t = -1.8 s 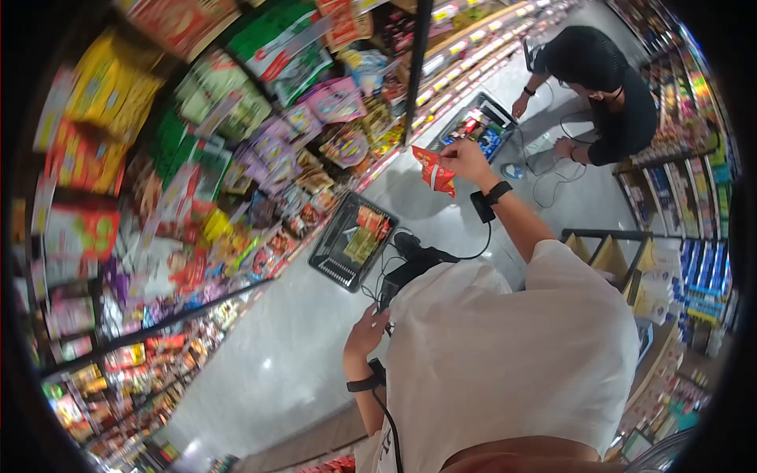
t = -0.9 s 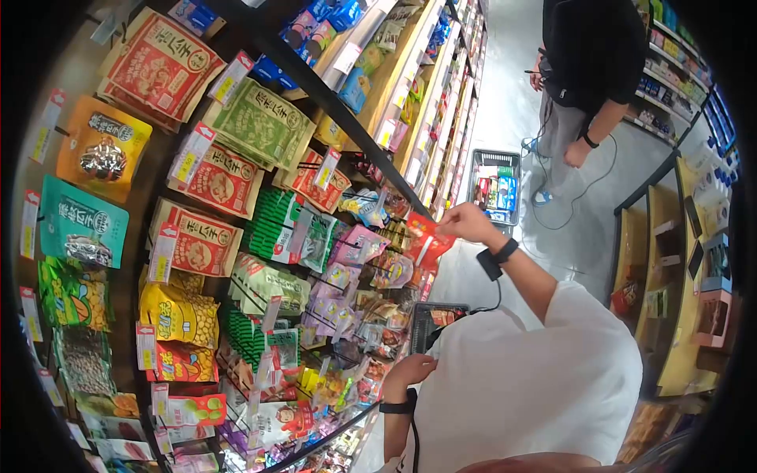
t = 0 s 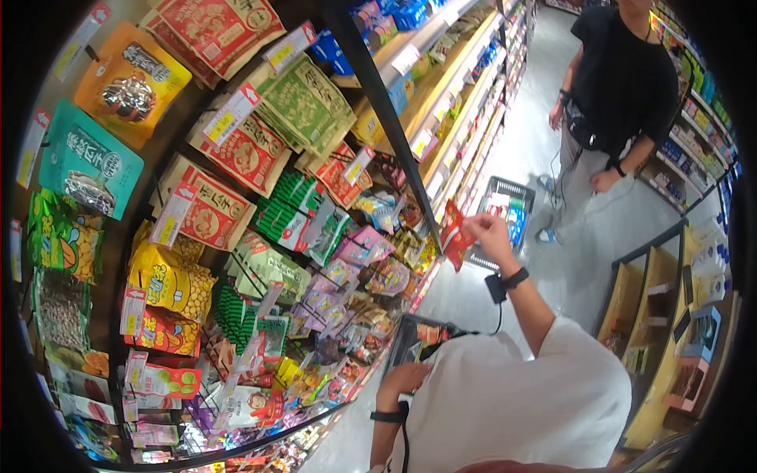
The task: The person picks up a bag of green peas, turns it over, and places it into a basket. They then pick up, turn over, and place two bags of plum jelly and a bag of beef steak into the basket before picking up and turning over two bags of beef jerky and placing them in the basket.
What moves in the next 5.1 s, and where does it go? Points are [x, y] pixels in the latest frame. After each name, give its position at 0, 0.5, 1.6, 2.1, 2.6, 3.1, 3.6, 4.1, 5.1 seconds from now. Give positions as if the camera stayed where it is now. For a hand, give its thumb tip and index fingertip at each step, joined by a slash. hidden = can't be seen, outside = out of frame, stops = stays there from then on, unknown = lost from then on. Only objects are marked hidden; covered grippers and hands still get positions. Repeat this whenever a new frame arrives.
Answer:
small red snack packet: [454, 235] [433, 255] [436, 352] [433, 342] stops
left hand: [433, 368]/[426, 377] [428, 377]/[426, 376] [471, 429]/[472, 423] [465, 437]/[465, 432] [473, 443]/[471, 434] [496, 409]/[486, 405] [476, 422]/[477, 417] outside outside
right hand: [467, 223]/[465, 224] [434, 244]/[435, 244] [421, 354]/[426, 350] [433, 347]/[435, 348] [451, 363]/[454, 366] [500, 312]/[495, 314] [544, 277]/[538, 281] [395, 431]/[390, 433] [265, 446]/[264, 446]

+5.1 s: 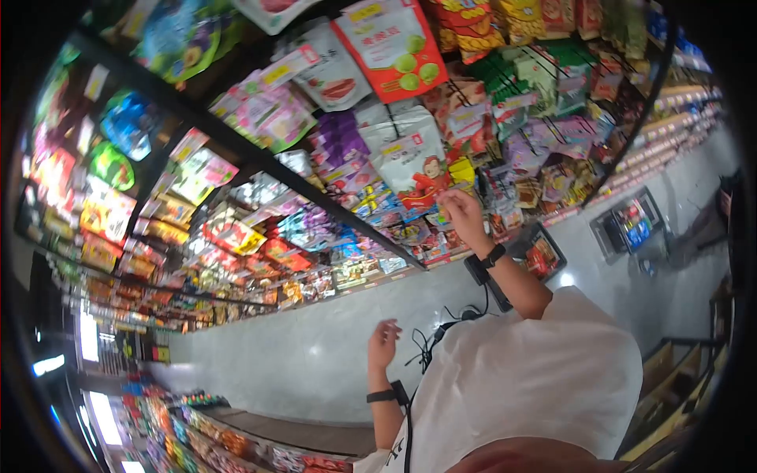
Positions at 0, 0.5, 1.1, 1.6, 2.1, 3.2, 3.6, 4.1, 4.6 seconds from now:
red and white bag of green peas: [392, 47] [392, 47] [392, 47] [392, 47] [398, 42] [426, 61] [428, 49] [488, 81] [645, 190]
left hand: [392, 327]/[395, 322] [426, 272]/[432, 263] [451, 268]/[458, 261] [441, 104]/[401, 87] [417, 72]/[393, 72] [430, 121]/[421, 91] [443, 102]/[410, 87] [489, 153]/[484, 115] [620, 236]/[611, 214]
right hand: [445, 200]/[440, 201] [544, 228]/[538, 225] [558, 268]/[552, 265] [622, 265]/[616, 263] [624, 260]/[617, 257] [642, 247]/[637, 244] [673, 231]/[668, 230] [669, 226]/[663, 224] [666, 239]/[666, 220]

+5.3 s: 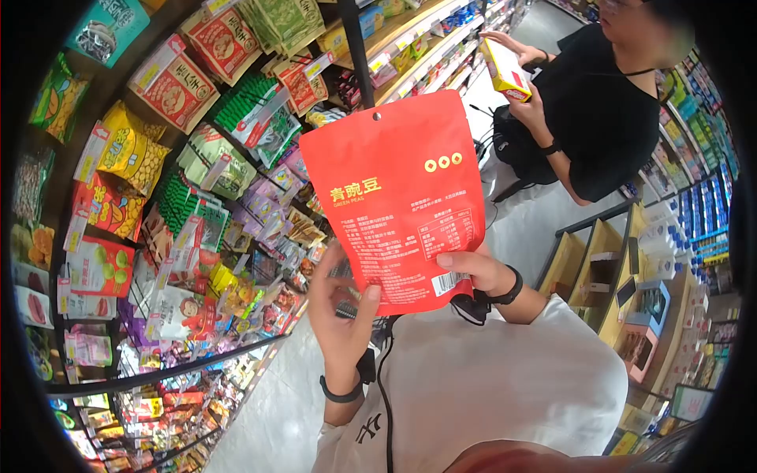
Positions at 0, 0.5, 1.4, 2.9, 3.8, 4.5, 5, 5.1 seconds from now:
red and white bag of green peas: [396, 201] [342, 222] [286, 280] [289, 288] [289, 286] [283, 291] [281, 296] [280, 297]
left hand: [375, 283]/[345, 251] [350, 288]/[328, 278] [315, 328]/[297, 318] [320, 330]/[303, 322] [323, 330]/[305, 323] [320, 330]/[304, 327] stops
right hand: [438, 259]/[416, 228] [390, 255]/[379, 229] [342, 297]/[334, 283] [344, 299]/[336, 284] unknown

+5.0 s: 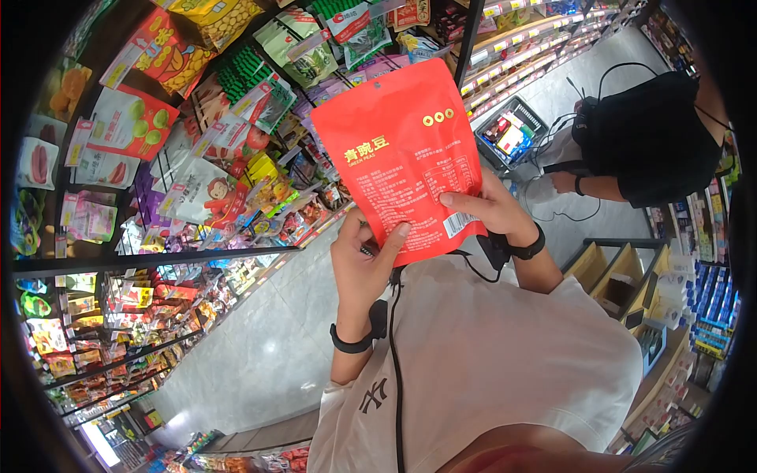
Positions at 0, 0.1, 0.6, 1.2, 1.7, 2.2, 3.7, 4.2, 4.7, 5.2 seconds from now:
red and white bag of green peas: [400, 162] [399, 162] [397, 169] [395, 168] [394, 170] [395, 173] [368, 228] [372, 247] stops
left hand: [401, 227]/[383, 214] [401, 228]/[382, 215] [401, 229]/[382, 216] [407, 228]/[389, 210] [405, 233]/[393, 221] [399, 236]/[387, 222] [309, 274]/[305, 273] [315, 296]/[314, 290] stops
right hand: [444, 197]/[431, 181] [443, 198]/[430, 182] [438, 204]/[425, 186] [438, 200]/[428, 190] [436, 206]/[428, 195] [430, 210]/[423, 196] [394, 215]/[394, 213] [371, 215]/[366, 199] [360, 211]/[354, 196] [360, 211]/[354, 195]

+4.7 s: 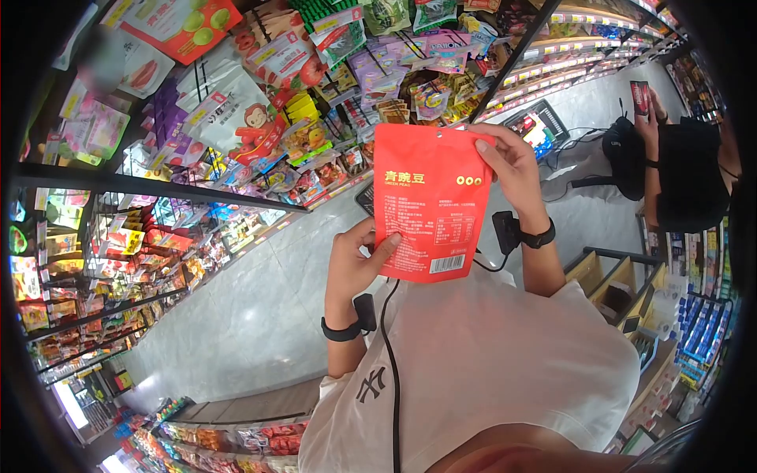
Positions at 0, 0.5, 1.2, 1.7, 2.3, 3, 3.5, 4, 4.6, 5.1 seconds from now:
red and white bag of green peas: [432, 202] [431, 201] [443, 259] [423, 212] [445, 139] [424, 190] [418, 187] stops
left hand: [397, 237]/[394, 227] [396, 235]/[393, 226] [444, 286]/[427, 192] [420, 229]/[388, 200] [396, 250]/[388, 248] [447, 316]/[445, 316] [438, 332]/[440, 328] [362, 335]/[364, 329] [301, 374]/[300, 368] [205, 281]/[208, 276]
right hand: [481, 143]/[471, 129] [480, 144]/[471, 129] [438, 245]/[438, 235] [443, 214]/[433, 196] [460, 127]/[459, 126] [432, 173]/[431, 175] [457, 181]/[458, 182] [430, 168]/[426, 171] [300, 214]/[297, 218] [260, 145]/[255, 146]

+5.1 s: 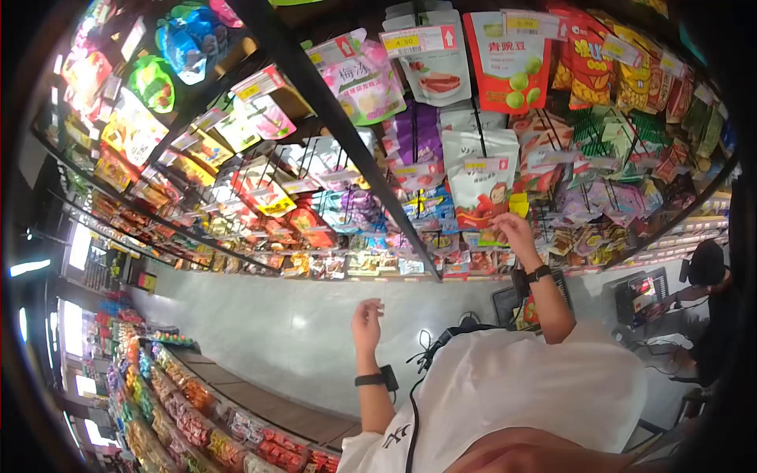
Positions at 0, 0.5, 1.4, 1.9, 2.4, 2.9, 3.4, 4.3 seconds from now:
pink plum jelly pouch: [362, 83] [362, 83] [359, 81] [359, 98] [393, 80] [451, 266] [456, 433] [458, 358]
left hand: [372, 303]/[378, 301] [388, 255]/[394, 251] [337, 247]/[343, 247] [347, 256]/[354, 255] [344, 260]/[352, 260] [368, 302]/[376, 294] [433, 427]/[440, 421] [441, 367]/[442, 358]
right hand: [501, 223]/[496, 221] [454, 187]/[449, 180] [385, 119]/[387, 111] [381, 126]/[386, 113] [417, 110]/[429, 97] [468, 302]/[481, 288] [455, 448]/[465, 443] [452, 385]/[487, 366]

